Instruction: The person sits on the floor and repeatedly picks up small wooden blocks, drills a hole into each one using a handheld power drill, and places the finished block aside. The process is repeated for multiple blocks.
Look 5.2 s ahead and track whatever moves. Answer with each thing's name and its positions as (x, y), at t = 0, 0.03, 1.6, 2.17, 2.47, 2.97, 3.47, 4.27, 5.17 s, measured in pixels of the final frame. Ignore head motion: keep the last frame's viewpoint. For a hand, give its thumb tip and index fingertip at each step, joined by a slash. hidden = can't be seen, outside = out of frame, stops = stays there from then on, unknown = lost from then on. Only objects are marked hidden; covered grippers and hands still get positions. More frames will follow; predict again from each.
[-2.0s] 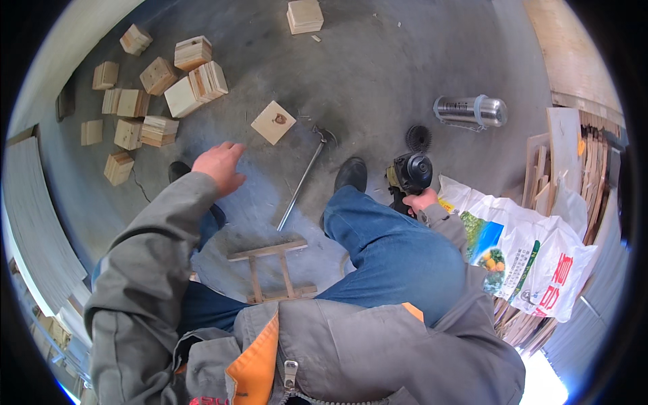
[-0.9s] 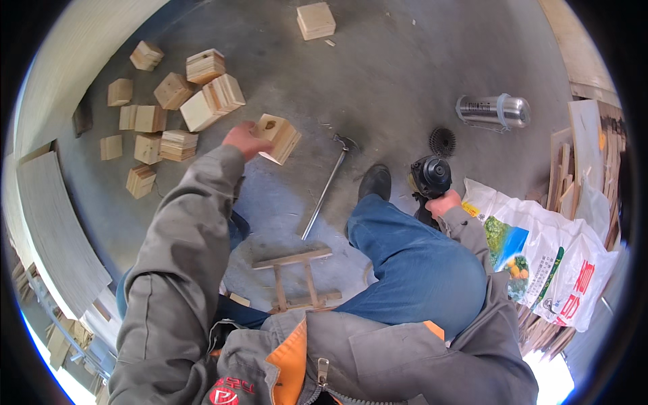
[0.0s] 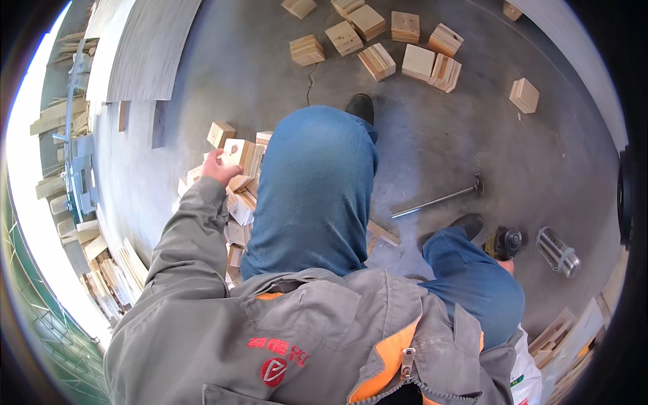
black and yellow power tool: (505, 243) (506, 243) (496, 250) (490, 258) (489, 262) (490, 258) (493, 251) (523, 211) (496, 172)
layered wooden block with a brown face: (444, 72) (444, 72) (444, 72) (444, 72) (454, 86) (465, 147) stops
left hand: (239, 168)/(220, 151) (238, 172)/(219, 156) (357, 34)/(370, 7) (436, 82)/(457, 64) (441, 89)/(455, 70) (443, 151)/(457, 127) (425, 115)/(433, 90) (449, 75)/(468, 42) (433, 79)/(454, 47)
right hand: (493, 263)/(496, 261) (493, 263)/(496, 261) (484, 269)/(486, 269) (478, 272)/(480, 267) (476, 275)/(478, 269) (478, 272)/(480, 268) (477, 269)/(477, 271) (512, 241)/(518, 223) (484, 193)/(488, 180)

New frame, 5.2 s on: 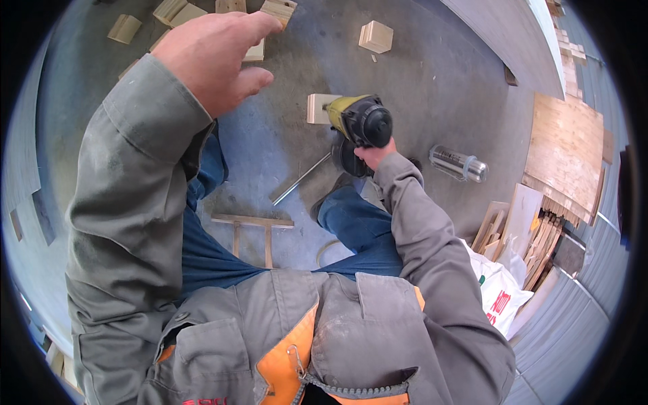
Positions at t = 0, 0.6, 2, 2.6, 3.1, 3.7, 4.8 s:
black and yellow power tool: (361, 123) (388, 133) (380, 155) (377, 154) (379, 153) (381, 153) (386, 139)
layered wooden block with a brown face: (322, 109) (322, 109) (330, 109) (322, 81) (320, 100) (316, 98) (315, 96)
left hand: (252, 70)/(271, 23) (252, 84)/(264, 43) (317, 125)/(322, 96) (313, 100)/(308, 66) (309, 103)/(304, 76) (304, 98)/(302, 83) (262, 125)/(268, 79)
right hand: (356, 147)/(356, 132) (384, 161)/(387, 158) (381, 174)/(382, 171) (380, 173)/(381, 170) (381, 174)/(382, 170) (382, 174)/(381, 173) (382, 168)/(385, 167)

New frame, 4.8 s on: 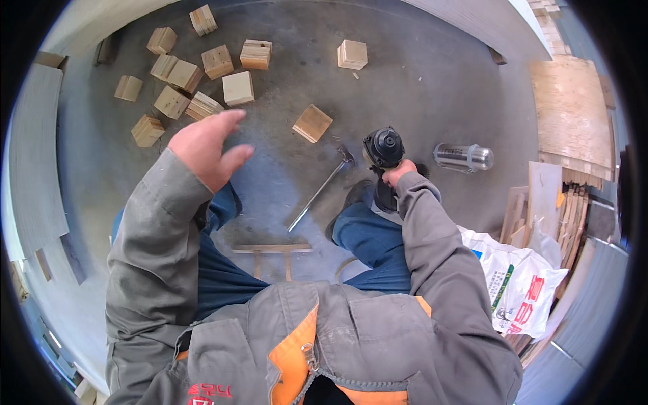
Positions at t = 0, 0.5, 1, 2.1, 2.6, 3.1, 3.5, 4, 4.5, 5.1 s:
black and yellow power tool: (384, 150) (349, 122) (340, 116) (375, 158) (373, 164) (383, 169) (387, 165) (387, 166) (394, 164) (392, 163)
layered wooden block with a brown face: (312, 124) (312, 124) (312, 124) (312, 124) (312, 124) (313, 124) (261, 82) (135, 162) (141, 208) (118, 201)
left hand: (245, 152)/(244, 115) (234, 134)/(230, 98) (218, 138)/(216, 98) (241, 151)/(240, 124) (298, 144)/(290, 109) (307, 143)/(307, 108) (249, 98)/(256, 60) (139, 176)/(116, 147) (149, 217)/(123, 204) (137, 221)/(121, 216)
right hand: (386, 178)/(388, 177) (354, 155)/(353, 151) (345, 150)/(343, 143) (381, 181)/(385, 179) (379, 182)/(382, 181) (385, 188)/(386, 183) (386, 186)/(389, 184) (391, 187)/(393, 184) stops

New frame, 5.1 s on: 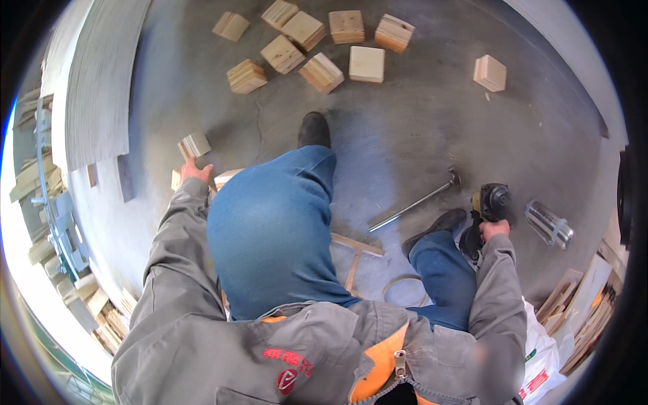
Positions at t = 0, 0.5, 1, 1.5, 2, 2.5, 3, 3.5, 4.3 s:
black and yellow power tool: (493, 202) (488, 206) (484, 204) (486, 204) (486, 205) (491, 205) (487, 199) (481, 186) (445, 124)
pale layered wooden block: (367, 64) (367, 64) (367, 64) (378, 76) (440, 161) (416, 121) (410, 118) stops
left hand: (212, 165)/(194, 156) (307, 77)/(303, 44) (353, 68)/(363, 34) (364, 88)/(377, 57) (423, 168)/(446, 148) (400, 132)/(418, 106) (384, 101)/(381, 69) (387, 62)/(363, 5) outside
right hand: (483, 227)/(484, 224) (479, 228)/(483, 221) (480, 226)/(481, 221) (481, 226)/(481, 223) (481, 226)/(482, 222) (481, 226)/(483, 224) (478, 223)/(481, 219) (477, 217)/(482, 211) (439, 157)/(442, 148)

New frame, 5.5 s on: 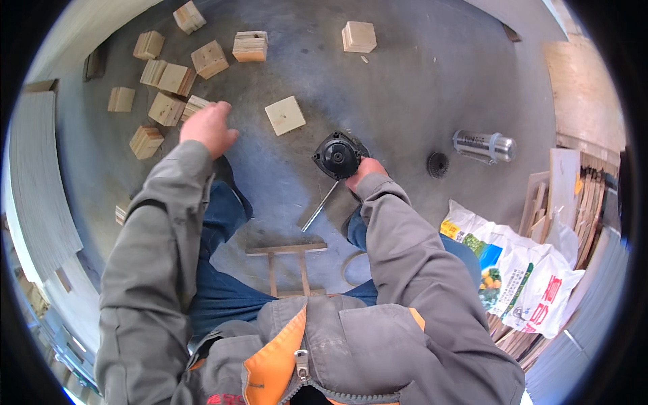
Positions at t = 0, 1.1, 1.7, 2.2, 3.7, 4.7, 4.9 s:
black and yellow power tool: (339, 157) (329, 167) (326, 172) (339, 162) (352, 141) (359, 129) (371, 140)
pale layered wooden block: (286, 115) (276, 91) (292, 129) stops
left hand: (232, 132)/(226, 111) (269, 107)/(260, 83) (276, 133)/(274, 134) (259, 107)/(254, 106) (159, 87)/(147, 69) (175, 85)/(154, 65) (183, 81)/(162, 59)
right hand: (348, 177)/(351, 165) (347, 179)/(351, 173) (343, 187)/(346, 170) (349, 179)/(350, 169) (359, 173)/(356, 156) (363, 163)/(362, 148) (377, 172)/(376, 159)

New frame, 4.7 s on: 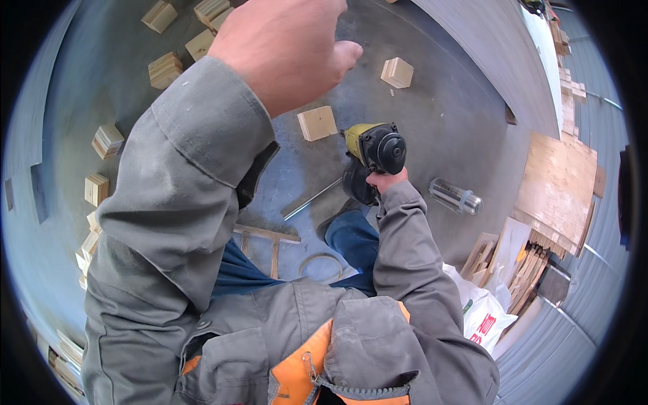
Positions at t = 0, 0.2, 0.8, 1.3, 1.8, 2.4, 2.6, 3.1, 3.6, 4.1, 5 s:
black and yellow power tool: (377, 149) (378, 161) (374, 172) (384, 173) (379, 174) (382, 176) (383, 176) (380, 175) (374, 167) (367, 167) (367, 166)
left hand: (356, 47)/(338, 13) (363, 50)/(346, 14) (364, 64)/(354, 23) (362, 66)/(352, 27) (355, 75)/(348, 37) (343, 88)/(336, 54) (345, 93)/(342, 58) (342, 98)/(340, 62) (312, 92)/(321, 62) (316, 98)/(325, 70) (321, 105)/(332, 76)
right hand: (369, 178)/(371, 165) (373, 189)/(376, 178) (373, 199)/(376, 191) (383, 199)/(387, 196) (378, 198)/(384, 190) (381, 201)/(385, 195) (383, 199)/(386, 194) (383, 196)/(385, 194) (376, 194)/(377, 192) (373, 191)/(371, 188) (372, 192)/(372, 190)

